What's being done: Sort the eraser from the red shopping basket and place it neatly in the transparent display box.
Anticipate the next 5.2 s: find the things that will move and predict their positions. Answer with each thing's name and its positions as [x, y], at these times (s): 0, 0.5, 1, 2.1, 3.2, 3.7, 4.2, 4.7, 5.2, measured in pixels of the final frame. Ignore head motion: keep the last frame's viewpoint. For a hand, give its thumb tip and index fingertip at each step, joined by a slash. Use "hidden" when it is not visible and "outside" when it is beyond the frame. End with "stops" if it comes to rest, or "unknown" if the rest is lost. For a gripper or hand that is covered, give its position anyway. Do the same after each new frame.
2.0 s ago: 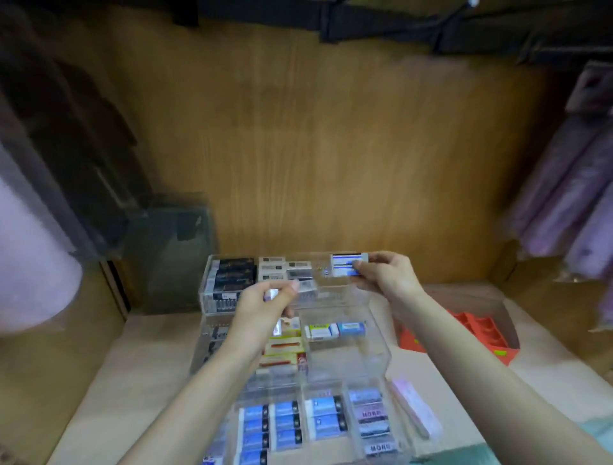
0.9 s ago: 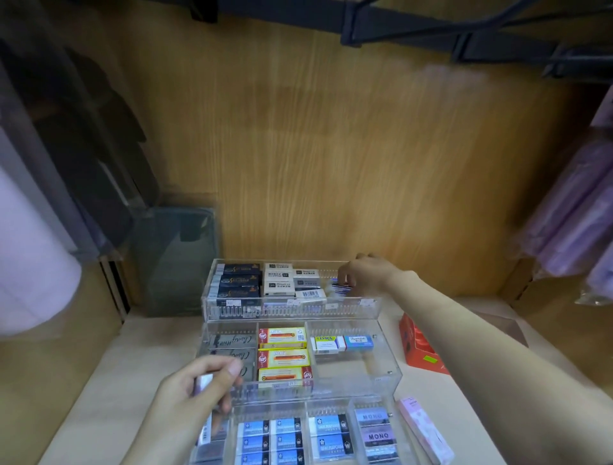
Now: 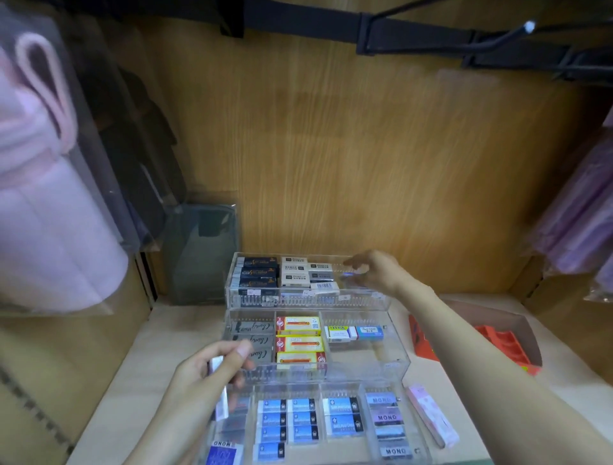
purple MONO eraser: [219, 386] [244, 449] outside [396, 438] stops
clear plastic divider: hidden hidden [251, 429] [251, 429] [249, 416] [254, 411] [255, 411] [258, 409] [260, 408]
left hand: [247, 344]/[256, 354] [240, 430]/[248, 412] outside/[269, 459] outside/[248, 439] [243, 464]/[234, 431] stops
right hand: [346, 277]/[346, 264] outside/[267, 460] outside/[299, 459] [396, 426]/[388, 416] [249, 401]/[264, 426] [256, 401]/[269, 420] [255, 405]/[270, 418] stops

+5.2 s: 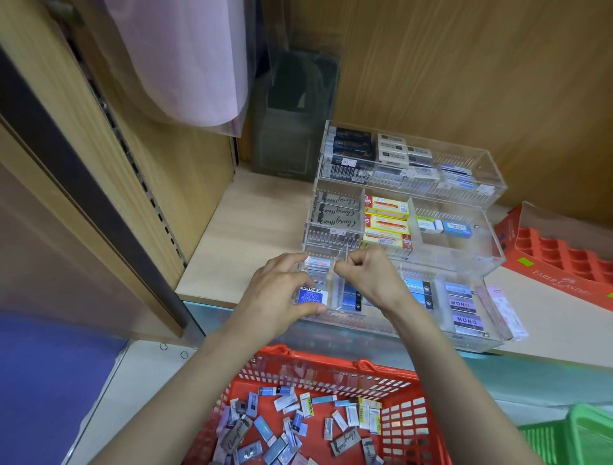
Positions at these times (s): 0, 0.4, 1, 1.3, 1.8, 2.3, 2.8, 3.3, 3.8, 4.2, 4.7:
clear plastic divider: [343, 268] [334, 274] stops
black sleeved eraser: hidden hidden hidden hidden hidden [269, 462] [275, 459] outside [312, 442] [365, 390] [359, 350]
blue eraser with black end: hidden hidden hidden hidden hidden outside [317, 463] [324, 464] [376, 430] [428, 382] [431, 356]
black sleeved eraser: hidden hidden hidden hidden hidden hidden hidden outside outside [425, 436] hidden
left hand: [327, 304]/[318, 280] [328, 304]/[319, 279] [334, 301]/[322, 268] [324, 395]/[319, 362] outside/[256, 462] outside/[262, 453] outside/[259, 464] outside/[274, 456] [302, 428]/[313, 426] [347, 382]/[358, 369] [370, 354]/[375, 339]
right hand: [335, 266]/[357, 277] [322, 263]/[349, 286] [334, 269]/[345, 287] [367, 379]/[368, 382] outside outside/[325, 460] outside/[314, 443] outside/[318, 455] [338, 441]/[351, 426] [385, 373]/[391, 370] [382, 351]/[397, 327]

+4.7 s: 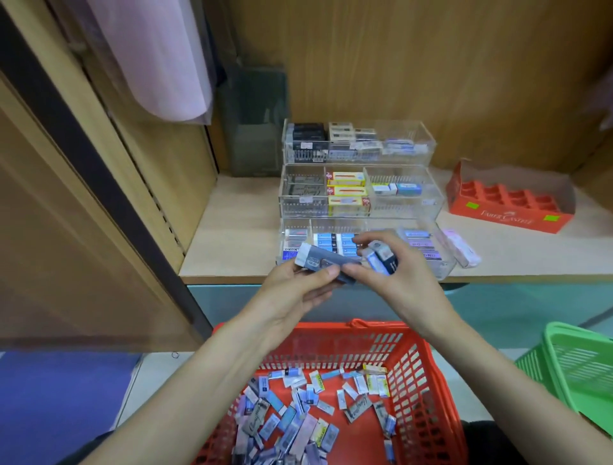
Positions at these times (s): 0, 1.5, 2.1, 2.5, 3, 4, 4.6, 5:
black sleeved eraser: [324, 261] [310, 117] [304, 123] stops
blue eraser with black end: [379, 257] [330, 110] [324, 105] [344, 187] [351, 237] [404, 244] [384, 259] [384, 251]
black sleeved eraser: hidden hidden hidden [360, 211] [367, 268] [432, 243] [395, 247] [407, 258]
left hand: [337, 271]/[339, 259] [301, 191]/[285, 162] [295, 188]/[280, 160] [302, 205]/[303, 194] [348, 253]/[340, 238] [347, 262]/[333, 244] [337, 269]/[328, 271] [345, 256]/[343, 255]
right hand: [343, 263]/[351, 243] [318, 114]/[323, 106] [311, 116]/[320, 108] [338, 181]/[334, 183] [345, 221]/[353, 234] [411, 244]/[413, 234] [386, 259]/[388, 243] [389, 231]/[394, 240]

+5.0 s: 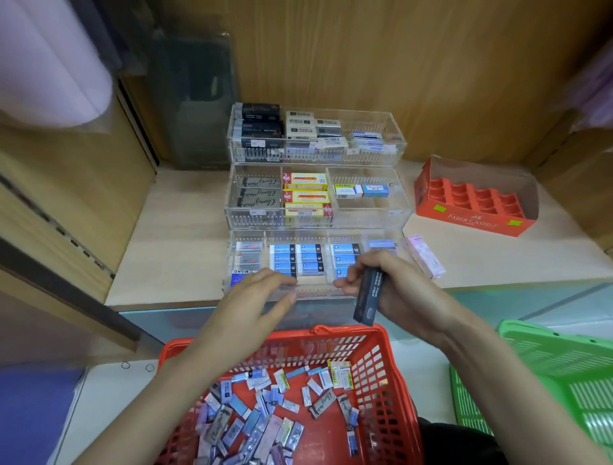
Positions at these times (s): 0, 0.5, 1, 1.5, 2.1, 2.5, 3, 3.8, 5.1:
black sleeved eraser: [369, 295] [318, 288] [306, 271] [277, 253] [256, 163] [277, 100] [255, 124] [260, 124] [260, 124]
left hand: [301, 289]/[300, 281] [307, 289]/[308, 274] [272, 253]/[287, 259] [250, 238]/[255, 237] [226, 151]/[237, 162] [246, 165]/[241, 163] [238, 204]/[233, 189] [249, 218]/[237, 188] [231, 449]/[237, 436]
right hand: [351, 260]/[355, 273] [316, 284]/[314, 259] [319, 283]/[321, 255] [288, 266]/[288, 240] [265, 181]/[261, 138] [271, 109]/[273, 111] [252, 119]/[252, 112] [270, 127]/[273, 117] outside

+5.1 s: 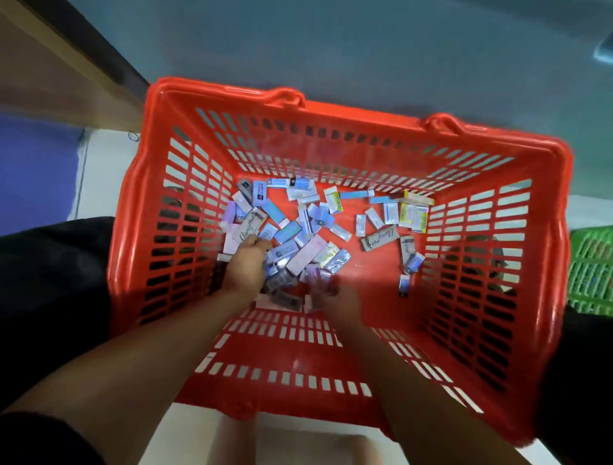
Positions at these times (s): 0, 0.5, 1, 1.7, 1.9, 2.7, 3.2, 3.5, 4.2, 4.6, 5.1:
pale blue eraser with square logo: hidden hidden hidden [347, 243] [349, 247] [442, 202] hidden hidden hidden hidden hidden
purple MONO eraser: hidden [328, 251] [334, 245] [333, 237] [333, 238] [399, 191] hidden hidden hidden hidden hidden
blue eraser with black end: hidden [349, 260] [340, 263] [326, 266] [325, 268] [373, 251] hidden hidden hidden hidden hidden
left hand: [263, 257]/[270, 246] [299, 241]/[292, 224] [307, 243]/[283, 224] [316, 236]/[300, 233] [302, 229]/[294, 223] [339, 189]/[331, 202] unknown
right hand: [303, 282]/[310, 295] [353, 265]/[366, 247] [326, 247]/[349, 224] [329, 237]/[340, 238] [331, 245]/[341, 241] [394, 194]/[427, 193] unknown

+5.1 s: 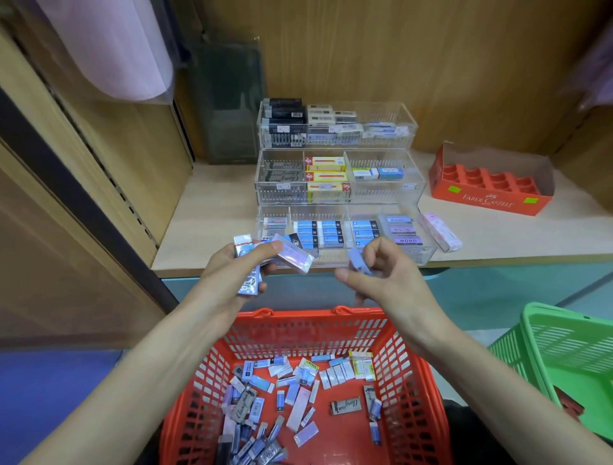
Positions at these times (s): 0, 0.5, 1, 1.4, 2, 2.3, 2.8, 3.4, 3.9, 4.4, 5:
pale blue eraser with square logo: [359, 262] [345, 264] [340, 257] [327, 221] [347, 112] [343, 113] [345, 107] stops
purple MONO eraser: [292, 253] [280, 250] [241, 200] [270, 193] [284, 152] [287, 155] [298, 155] [312, 184] [379, 216] [396, 224] [398, 219]
bunch of blue erasers: [247, 265] [235, 263] [206, 226] [235, 215] [254, 169] [257, 172] [264, 174] [273, 202] [308, 222] [302, 230] [304, 233]
blue eraser with black end: [281, 242] [267, 239] [234, 187] [261, 181] [276, 140] [280, 143] [289, 142] [305, 169] [340, 206] [333, 214] [336, 217]
left hand: [280, 242]/[277, 239] [268, 238]/[263, 237] [225, 197]/[225, 196] [256, 193]/[255, 189] [272, 149]/[268, 149] [276, 151]/[270, 153] [292, 148]/[286, 152] [291, 171]/[297, 176] [337, 214]/[327, 201] [329, 221]/[319, 209] [332, 222]/[321, 213]
right hand: [340, 271]/[369, 265] [337, 277]/[349, 253] [333, 268]/[337, 249] [320, 228]/[326, 211] [353, 112]/[356, 105] [347, 113]/[350, 109] [294, 159]/[298, 137] [311, 199]/[324, 174] [383, 205]/[382, 198] [400, 218]/[392, 222] [405, 219]/[406, 213]

